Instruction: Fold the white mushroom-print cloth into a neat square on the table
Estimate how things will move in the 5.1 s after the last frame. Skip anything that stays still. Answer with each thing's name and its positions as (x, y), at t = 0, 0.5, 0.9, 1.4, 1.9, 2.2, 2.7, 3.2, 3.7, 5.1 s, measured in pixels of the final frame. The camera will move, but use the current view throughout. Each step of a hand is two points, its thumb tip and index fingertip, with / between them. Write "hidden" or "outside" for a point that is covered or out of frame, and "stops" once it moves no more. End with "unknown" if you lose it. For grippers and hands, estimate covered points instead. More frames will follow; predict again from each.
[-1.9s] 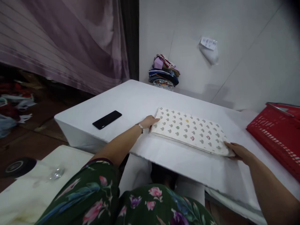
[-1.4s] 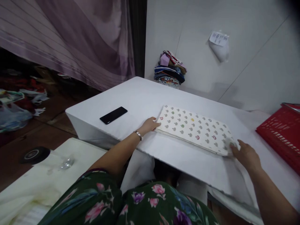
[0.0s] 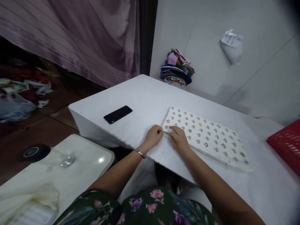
white mushroom-print cloth: (203, 134) (203, 134) (203, 134) (203, 135) (203, 134) (203, 135) (202, 134) (201, 133) (202, 132) (198, 136)
left hand: (161, 132)/(162, 134) (161, 132)/(163, 135) (161, 133)/(163, 135) (162, 135)/(164, 132) (161, 135)/(162, 136) (163, 135)/(164, 131) (161, 133)/(162, 132) (161, 133)/(162, 132) (167, 125)/(162, 125) (182, 121)/(179, 114)
right hand: (173, 135)/(168, 135) (167, 132)/(164, 132) (167, 135)/(164, 134) (167, 134)/(163, 132) (171, 136)/(168, 131) (170, 136)/(167, 134) (183, 141)/(178, 135) (234, 163)/(227, 154) (249, 161)/(247, 156) (219, 139)/(221, 132)

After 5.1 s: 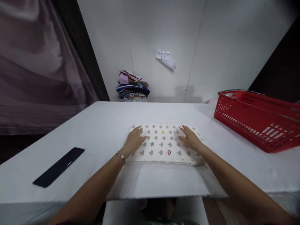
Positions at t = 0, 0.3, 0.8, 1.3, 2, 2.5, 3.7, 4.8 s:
left hand: (144, 137)/(141, 130) (144, 136)/(141, 130) (151, 131)/(148, 125) (151, 131)/(148, 125) (147, 132)/(144, 127) (142, 157)/(143, 151) (162, 160)/(164, 158) (161, 159)/(163, 156)
right hand: (181, 136)/(181, 129) (181, 134)/(184, 129) (174, 131)/(177, 125) (160, 132)/(162, 126) (187, 137)/(189, 131) (210, 159)/(206, 153) (201, 160)/(194, 155) (202, 163)/(195, 155)

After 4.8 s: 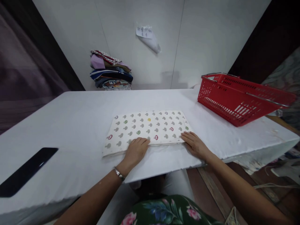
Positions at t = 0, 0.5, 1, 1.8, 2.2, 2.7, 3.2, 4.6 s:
left hand: (148, 145)/(150, 143) (148, 147)/(150, 142) (125, 151)/(136, 143) (114, 157)/(127, 145) (114, 156)/(125, 144) (116, 155)/(126, 146) (116, 155)/(125, 145) (103, 158)/(103, 149)
right hand: (186, 143)/(179, 137) (187, 141)/(179, 138) (189, 144)/(181, 139) (181, 144)/(176, 135) (145, 131)/(144, 125) (136, 125)/(136, 119) (127, 124)/(128, 118) (111, 154)/(109, 152)

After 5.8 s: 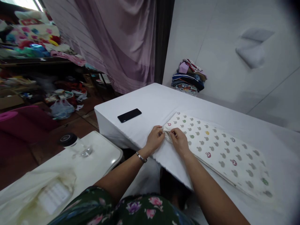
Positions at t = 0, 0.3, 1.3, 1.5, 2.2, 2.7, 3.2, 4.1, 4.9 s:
left hand: (163, 134)/(164, 135) (163, 133)/(164, 131) (161, 132)/(166, 130) (163, 136)/(168, 130) (163, 133)/(167, 130) (160, 135)/(160, 135) (161, 132)/(160, 134) (162, 134)/(165, 130) (160, 133)/(164, 130)
right hand: (171, 132)/(171, 134) (171, 132)/(169, 134) (168, 134)/(164, 134) (168, 134)/(164, 134) (167, 134)/(164, 130) (170, 132)/(167, 129) (168, 132)/(166, 130) (167, 135)/(161, 132) (189, 149)/(184, 144)

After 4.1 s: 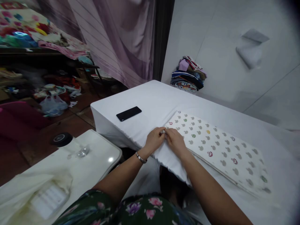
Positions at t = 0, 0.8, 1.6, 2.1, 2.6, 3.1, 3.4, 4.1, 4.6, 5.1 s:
white mushroom-print cloth: (213, 144) (211, 144) (212, 144) (211, 144) (209, 142) (208, 140) (206, 139) stops
left hand: (164, 134)/(166, 129) (162, 132)/(165, 129) (166, 127)/(165, 126) (162, 131)/(164, 128) (171, 140)/(181, 137) (171, 136)/(180, 134) stops
right hand: (169, 135)/(163, 131) (192, 149)/(186, 143) (187, 150)/(185, 142) (191, 149)/(185, 141) (189, 147)/(185, 140) (236, 179)/(229, 166) (290, 205)/(282, 192) (265, 180)/(268, 182) (257, 179)/(264, 190) (260, 177)/(263, 178)

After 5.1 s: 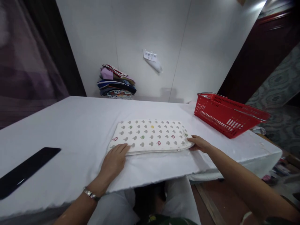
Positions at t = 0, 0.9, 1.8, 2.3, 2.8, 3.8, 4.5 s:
left hand: (121, 156)/(130, 147) (118, 128)/(116, 128) (121, 122)/(116, 122) (122, 122)/(118, 122) (120, 122)/(117, 120) (135, 128)/(134, 123) (132, 140)/(131, 134)
right hand: (187, 139)/(188, 138) (182, 129)/(187, 128) (181, 127)/(184, 126) (176, 120)/(177, 121) (176, 121)/(178, 119) (164, 126)/(165, 122) (187, 136)/(188, 133)

